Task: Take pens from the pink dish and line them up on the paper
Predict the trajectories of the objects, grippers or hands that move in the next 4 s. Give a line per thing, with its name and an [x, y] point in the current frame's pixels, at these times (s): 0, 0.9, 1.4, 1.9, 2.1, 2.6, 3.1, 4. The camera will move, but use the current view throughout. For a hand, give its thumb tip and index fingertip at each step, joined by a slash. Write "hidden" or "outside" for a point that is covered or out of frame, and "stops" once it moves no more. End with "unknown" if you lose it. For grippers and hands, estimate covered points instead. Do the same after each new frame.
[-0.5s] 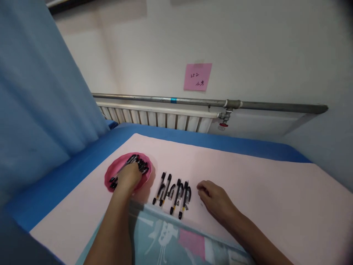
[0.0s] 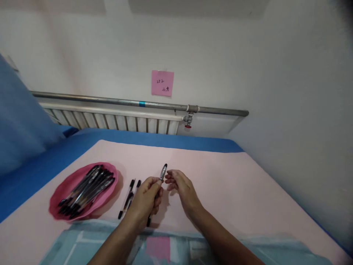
black and clear pen barrel: [157, 189] [165, 197] [163, 195] [165, 196] [165, 196] [165, 197] [162, 204] [164, 205]
black and clear pen cap: [164, 172] [193, 174] [180, 177] [183, 174] [192, 169] [182, 174] [203, 168] [179, 179]
thin black ink refill: hidden hidden hidden hidden hidden hidden [192, 171] [169, 196]
left hand: [163, 179]/[162, 184] [172, 190]/[176, 194] [170, 187]/[171, 196] [170, 186]/[174, 195] [171, 186]/[175, 194] [171, 186]/[174, 195] [168, 190]/[170, 196] [162, 186]/[162, 190]
right hand: [174, 173]/[167, 175] [190, 163]/[189, 165] [171, 175]/[172, 178] [174, 171]/[174, 173] [184, 165]/[184, 167] [174, 176]/[176, 177] [201, 161]/[203, 164] [172, 180]/[173, 182]

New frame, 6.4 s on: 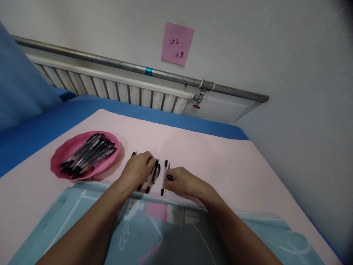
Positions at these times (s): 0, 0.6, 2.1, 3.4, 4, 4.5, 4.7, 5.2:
black and clear pen cap: [170, 177] [174, 172] [165, 174] stops
left hand: [154, 158]/[154, 161] [155, 160]/[153, 163] [154, 162]/[152, 164] [146, 154]/[144, 157] [102, 148]/[102, 151] [99, 152]/[101, 148] [99, 153]/[100, 149] [182, 163]/[178, 168]
right hand: [166, 185]/[164, 186] [174, 176]/[170, 176] [172, 176]/[168, 176] [173, 183]/[173, 181] [177, 173]/[174, 173] [176, 175]/[174, 176] [178, 178]/[181, 182] [207, 160]/[192, 159]

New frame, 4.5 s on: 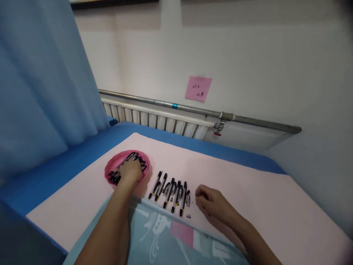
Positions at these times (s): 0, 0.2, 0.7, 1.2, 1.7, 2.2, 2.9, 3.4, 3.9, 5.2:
black and clear pen barrel: hidden hidden [199, 194] [232, 217] [219, 212] [214, 209] [213, 208] [213, 207] [212, 208] [210, 207]
black and clear pen cap: hidden hidden [211, 181] [241, 200] [253, 189] [235, 192] [238, 192] [236, 193] [231, 190] [237, 206]
left hand: [136, 167]/[136, 164] [136, 168]/[136, 165] [208, 186]/[204, 191] [242, 201]/[237, 214] [230, 201]/[227, 205] [228, 198]/[221, 204] [225, 195]/[221, 205] [225, 193]/[220, 203] [226, 193]/[220, 202] [222, 193]/[219, 200]
right hand: [201, 198]/[200, 199] [204, 201]/[208, 205] [233, 187]/[217, 184] [244, 191]/[236, 192] [249, 184]/[247, 185] [223, 186]/[226, 193] [226, 185]/[224, 189] [223, 185]/[222, 190] [222, 187]/[226, 193] [230, 185]/[226, 186]

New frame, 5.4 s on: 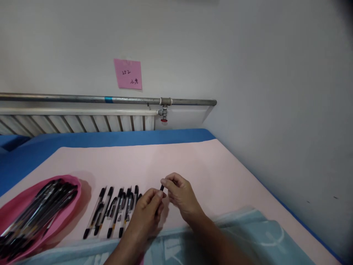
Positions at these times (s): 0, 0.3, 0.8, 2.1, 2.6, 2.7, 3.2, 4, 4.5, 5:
black and clear pen barrel: [156, 208] [155, 209] [154, 207] [147, 208] [148, 204] [146, 207] stops
thin black ink refill: hidden hidden hidden [181, 165] [161, 191] [158, 195] [149, 205] [144, 206] stops
left hand: [164, 189]/[163, 198] [164, 188]/[164, 197] [162, 188]/[163, 197] [159, 194]/[158, 201] [153, 190]/[150, 197] [151, 191]/[149, 197] [135, 185]/[136, 188] stops
right hand: [163, 179]/[167, 184] [162, 179]/[163, 183] [168, 178]/[169, 179] [182, 165]/[185, 167] [160, 185]/[161, 186] [157, 188]/[158, 189] [148, 197]/[150, 200] [148, 201]/[147, 203] [147, 201]/[144, 203] [150, 201]/[144, 200]

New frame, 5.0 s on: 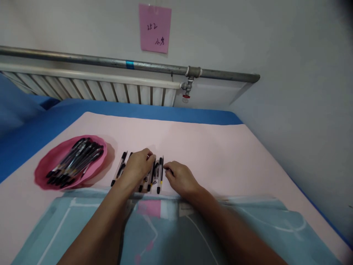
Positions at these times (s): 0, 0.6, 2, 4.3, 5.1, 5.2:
black and clear pen cap: hidden hidden hidden [179, 155] [202, 153] [201, 159]
right hand: [168, 170]/[162, 169] [169, 176]/[162, 174] [170, 170]/[164, 166] [181, 151]/[178, 159] [205, 145]/[204, 144] [201, 147]/[200, 148]

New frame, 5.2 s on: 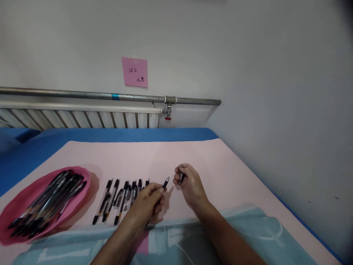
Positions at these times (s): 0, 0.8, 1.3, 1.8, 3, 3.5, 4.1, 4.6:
black and clear pen barrel: [157, 199] [155, 201] [154, 200] [154, 201] [153, 201] [153, 201] [155, 208] [154, 197]
black and clear pen cap: [182, 177] [171, 188] hidden hidden hidden [184, 179] hidden hidden
thin black ink refill: hidden hidden hidden hidden hidden hidden [178, 172] [168, 185]
left hand: [166, 187]/[162, 193] [163, 183]/[161, 192] [163, 184]/[159, 193] [164, 184]/[158, 193] [161, 183]/[160, 193] [162, 184]/[163, 192] [167, 190]/[165, 199] [156, 182]/[153, 191]
right hand: [181, 167]/[180, 167] [163, 174]/[160, 176] [162, 175]/[162, 177] [161, 177]/[164, 179] [165, 175]/[161, 175] [178, 167]/[177, 168] [189, 161]/[193, 161] [173, 169]/[176, 167]

